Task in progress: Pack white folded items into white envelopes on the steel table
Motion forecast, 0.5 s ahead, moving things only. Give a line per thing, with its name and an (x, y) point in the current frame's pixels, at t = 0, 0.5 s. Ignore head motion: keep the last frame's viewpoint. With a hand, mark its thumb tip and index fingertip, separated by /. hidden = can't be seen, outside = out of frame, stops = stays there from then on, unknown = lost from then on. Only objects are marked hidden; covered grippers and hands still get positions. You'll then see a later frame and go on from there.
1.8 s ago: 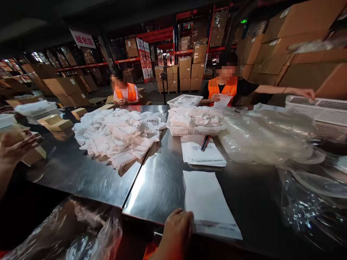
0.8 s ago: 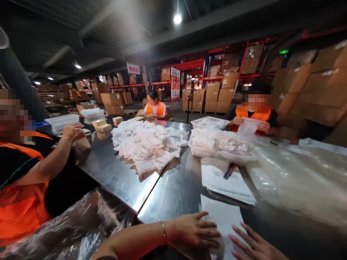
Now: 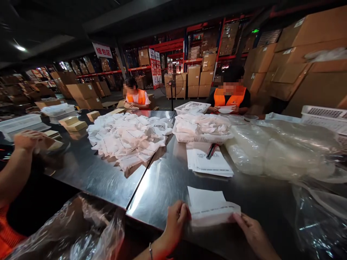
left hand: (185, 203)/(189, 217) (197, 226)/(199, 226)
right hand: (233, 213)/(230, 223) (234, 220)/(231, 228)

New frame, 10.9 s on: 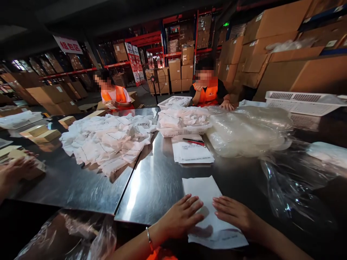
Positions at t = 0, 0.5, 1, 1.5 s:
white envelope: (210, 212) (212, 217) (211, 214) (205, 202)
left hand: (197, 228)/(204, 214) (198, 222)/(204, 214) (197, 223)/(201, 225) (183, 203)/(186, 211)
right hand: (224, 220)/(214, 213) (228, 221)/(213, 213) (229, 223)/(220, 219) (225, 205)/(228, 220)

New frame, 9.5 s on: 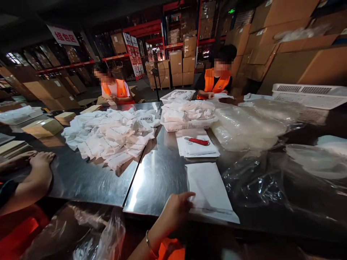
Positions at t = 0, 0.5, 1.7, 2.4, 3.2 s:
white envelope: (209, 191) (213, 191) (204, 183) (206, 206) (200, 189)
left hand: (190, 203)/(195, 194) (193, 193)/(200, 181) (184, 173)/(195, 176) (190, 220)/(201, 212) (182, 186)/(181, 199)

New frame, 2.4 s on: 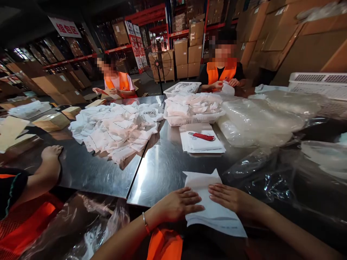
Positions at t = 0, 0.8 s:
white envelope: (209, 202) (204, 186)
left hand: (192, 215)/(204, 208) (185, 182)/(184, 194)
right hand: (221, 205)/(208, 199) (226, 192)/(221, 198)

